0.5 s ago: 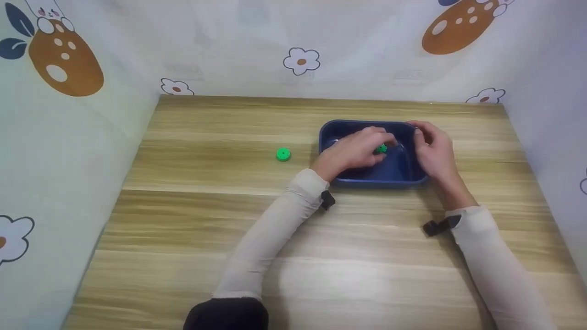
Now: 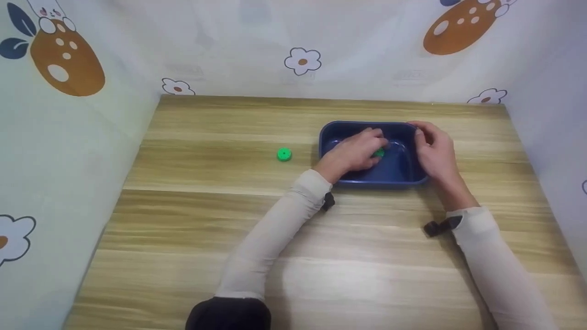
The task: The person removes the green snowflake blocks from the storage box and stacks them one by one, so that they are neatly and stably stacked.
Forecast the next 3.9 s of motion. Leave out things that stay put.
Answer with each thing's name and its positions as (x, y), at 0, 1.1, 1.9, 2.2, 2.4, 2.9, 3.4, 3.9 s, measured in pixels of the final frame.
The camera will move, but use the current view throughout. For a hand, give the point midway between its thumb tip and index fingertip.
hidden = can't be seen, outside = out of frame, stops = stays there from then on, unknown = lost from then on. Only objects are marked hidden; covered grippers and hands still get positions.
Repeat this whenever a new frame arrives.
green snowflake block: (380, 152) (384, 140) (349, 124) (326, 128) (313, 134) (288, 141) (286, 149) (285, 152)
left hand: (380, 157) (384, 143) (349, 129) (325, 132) (313, 138) (288, 147) (285, 153) (284, 156)

